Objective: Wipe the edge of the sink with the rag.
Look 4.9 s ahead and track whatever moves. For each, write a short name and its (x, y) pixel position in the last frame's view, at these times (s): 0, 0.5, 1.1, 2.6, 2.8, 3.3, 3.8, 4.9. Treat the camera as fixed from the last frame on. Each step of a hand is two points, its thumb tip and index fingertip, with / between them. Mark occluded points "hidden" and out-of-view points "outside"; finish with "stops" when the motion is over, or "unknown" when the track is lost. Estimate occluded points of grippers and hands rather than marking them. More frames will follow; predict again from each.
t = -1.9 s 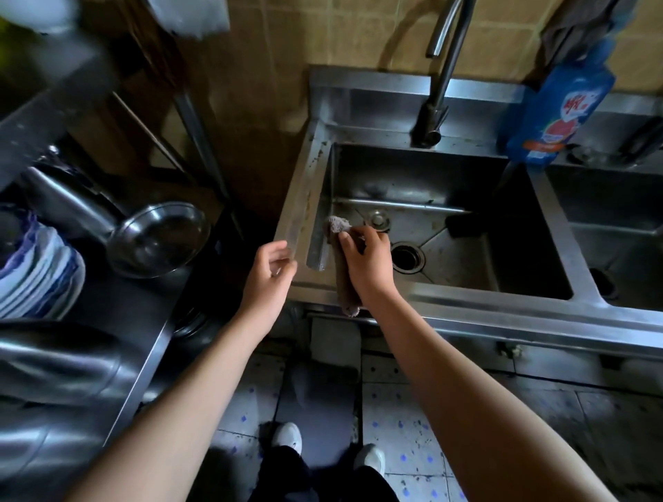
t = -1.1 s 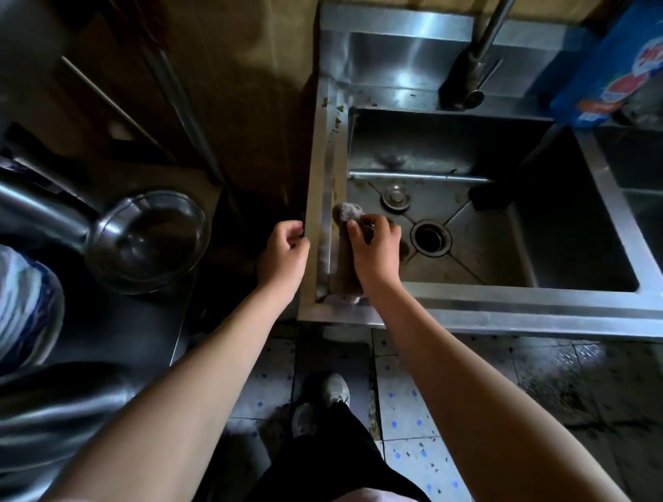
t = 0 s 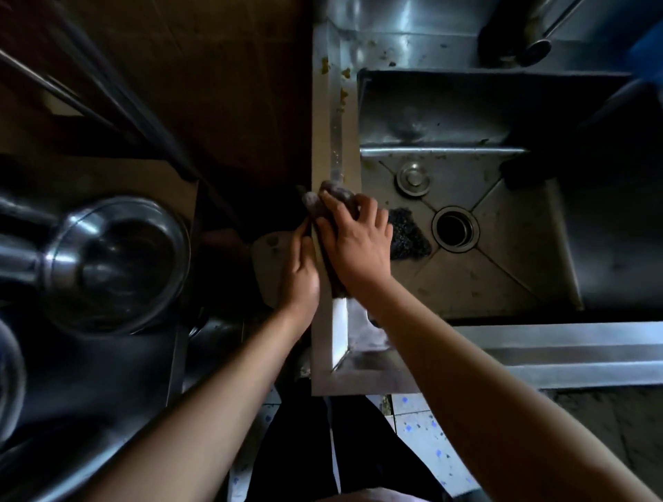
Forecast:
gray-brown rag: (334, 230) (343, 218) (346, 190) (349, 173) (331, 170) (328, 123) (337, 192) (336, 160)
left hand: (306, 241)/(307, 221) (314, 239)/(309, 220) (318, 239)/(310, 220) (317, 191)/(313, 180) (316, 185)/(312, 182) (324, 184)/(314, 166) (351, 225)/(309, 186) (314, 167)/(311, 162)
right hand: (321, 215)/(328, 190) (331, 210)/(340, 184) (336, 171)/(344, 155) (343, 153)/(348, 132) (318, 158)/(316, 146) (319, 112)/(320, 100) (324, 181)/(322, 164) (324, 148)/(329, 134)

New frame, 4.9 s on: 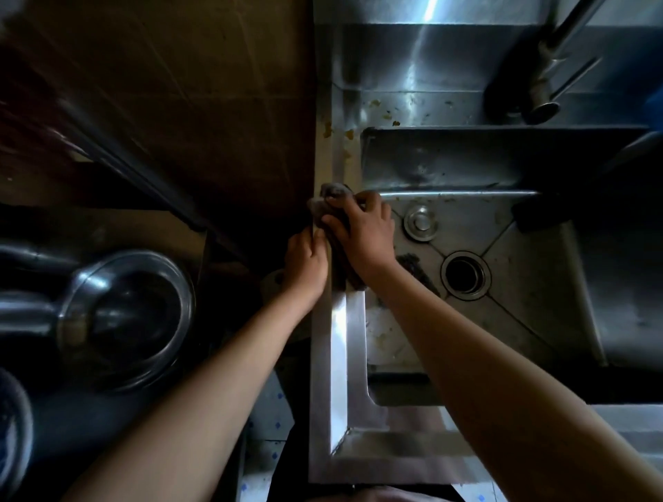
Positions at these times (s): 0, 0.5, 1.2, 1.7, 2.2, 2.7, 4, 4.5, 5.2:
gray-brown rag: (338, 223) (344, 166) (344, 180) (344, 129) (340, 161) (345, 126) (358, 157) (355, 130) (358, 128)
left hand: (316, 229)/(314, 220) (324, 194)/(315, 188) (319, 194)/(316, 196) (320, 192)/(319, 202) (321, 193)/(319, 197) (322, 192)/(321, 201) (320, 181)/(310, 184) (330, 140)/(311, 138) (330, 137)/(314, 136)
right hand: (326, 213)/(332, 195) (331, 149)/(340, 132) (326, 166)/(334, 153) (330, 115)/(340, 97) (324, 151)/(330, 135) (336, 111)/(346, 101) (357, 128)/(366, 116) (347, 116)/(352, 101) (351, 118)/(356, 105)

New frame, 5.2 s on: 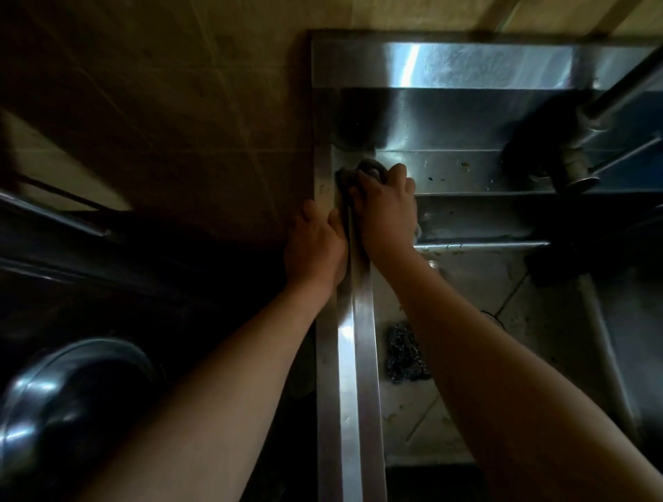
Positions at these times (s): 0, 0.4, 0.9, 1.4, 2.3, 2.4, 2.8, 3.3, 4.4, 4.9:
gray-brown rag: (363, 195) (395, 183) (379, 192) (399, 200) (430, 189) (427, 187) (469, 182) (447, 188) (486, 189) (458, 186)
left hand: (331, 209)/(311, 203) (333, 207)/(312, 201) (332, 210)/(308, 199) (330, 208)/(311, 205) (387, 189)/(374, 170) (388, 189)/(373, 173) (391, 190)/(373, 178) stops
right hand: (355, 186)/(360, 168) (381, 175)/(393, 159) (366, 180)/(379, 165) (390, 185)/(404, 180) (429, 167)/(433, 153) (416, 176)/(420, 161) (465, 165)/(471, 162) (445, 172)/(450, 165) (492, 167)/(499, 167) (458, 161)/(470, 151)

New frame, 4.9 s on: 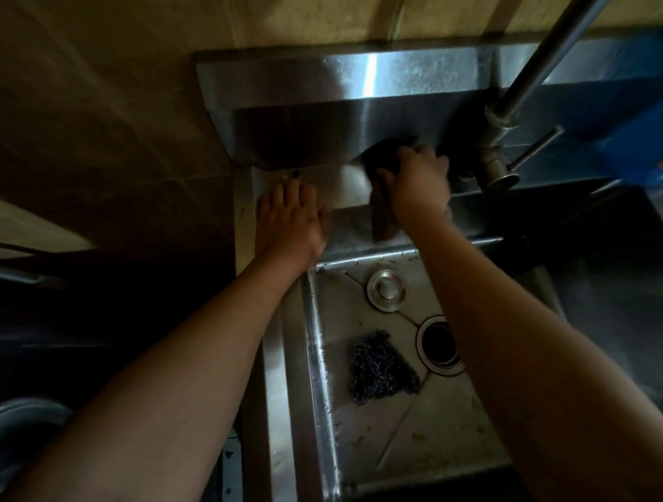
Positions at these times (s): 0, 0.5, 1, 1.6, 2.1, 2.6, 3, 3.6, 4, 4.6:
gray-brown rag: (392, 195) (361, 210) (373, 213) (386, 209) (412, 199) (384, 191) (400, 218) (439, 305) (585, 396) outside
left hand: (322, 206)/(303, 198) (316, 195)/(301, 189) (315, 199)/(304, 188) (316, 197)/(305, 186) (317, 198)/(305, 188) (316, 198)/(303, 189) (321, 200)/(306, 184) (375, 273)/(364, 235) (510, 378)/(484, 307) outside
right hand: (386, 170)/(398, 159) (356, 187)/(368, 181) (370, 192)/(382, 186) (381, 188)/(394, 182) (410, 175)/(423, 173) (378, 168)/(391, 164) (403, 193)/(412, 190) (469, 261)/(467, 247) outside/(646, 315) outside

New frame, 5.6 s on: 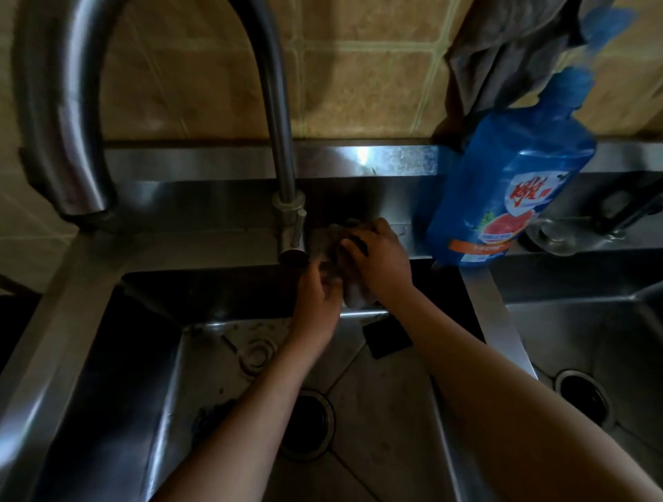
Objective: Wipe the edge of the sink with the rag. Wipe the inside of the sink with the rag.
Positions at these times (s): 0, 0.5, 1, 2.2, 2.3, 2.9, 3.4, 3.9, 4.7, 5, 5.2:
gray-brown rag: (344, 259) (361, 258) (341, 259) (392, 271) (392, 266) (397, 306) (400, 369) (306, 447) (339, 451) (360, 431) (351, 419)
left hand: (336, 276)/(323, 250) (338, 280)/(322, 250) (338, 286)/(329, 248) (357, 282)/(349, 246) (356, 283)/(347, 247) (370, 299)/(357, 269) (301, 397)/(294, 367) (180, 449)/(184, 421) (279, 441)/(284, 409) (279, 386)/(272, 364) (271, 366)/(264, 352)
right hand: (345, 240)/(347, 230) (359, 232)/(366, 232) (329, 238)/(334, 238) (389, 248)/(398, 243) (395, 240)/(400, 237) (407, 268)/(403, 266) (420, 327)/(413, 302) (307, 405)/(312, 378) (336, 428)/(338, 415) (357, 406)/(357, 388) (351, 392)/(352, 377)

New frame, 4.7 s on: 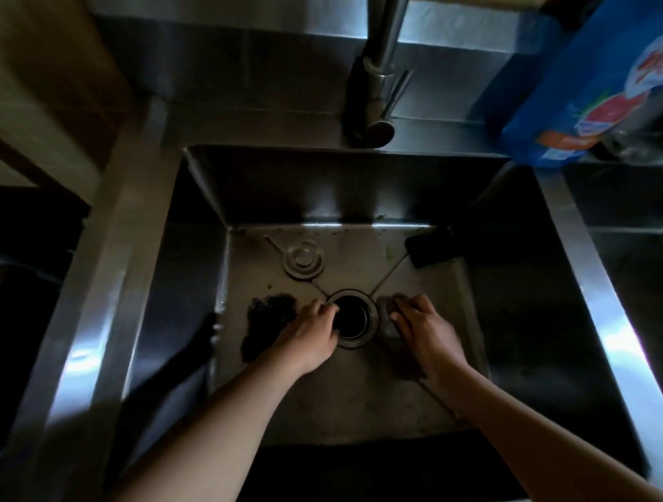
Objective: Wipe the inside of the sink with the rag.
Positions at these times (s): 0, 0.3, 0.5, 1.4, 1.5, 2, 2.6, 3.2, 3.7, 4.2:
gray-brown rag: (396, 335) (410, 324) (401, 315) (414, 311) (417, 310) (423, 311) (409, 308) (325, 286) (292, 284) (283, 285)
round metal drain stopper: (304, 260) (304, 260) (308, 258) (317, 269) (327, 276) (354, 318) stops
left hand: (339, 325)/(340, 301) (332, 283)/(323, 264) (320, 268)/(312, 255) (323, 273)/(313, 258) (335, 283)/(324, 267) (360, 323)/(351, 306) (337, 304)/(326, 287) (302, 333)/(290, 301) (294, 313)/(270, 292) (260, 318)/(248, 298)
right hand: (395, 316)/(394, 307) (410, 302)/(407, 289) (403, 291)/(401, 280) (420, 282)/(416, 276) (426, 282)/(421, 277) (434, 282)/(430, 278) (415, 277)/(410, 275) (317, 260)/(316, 256) (281, 269)/(274, 256) (275, 294)/(266, 279)

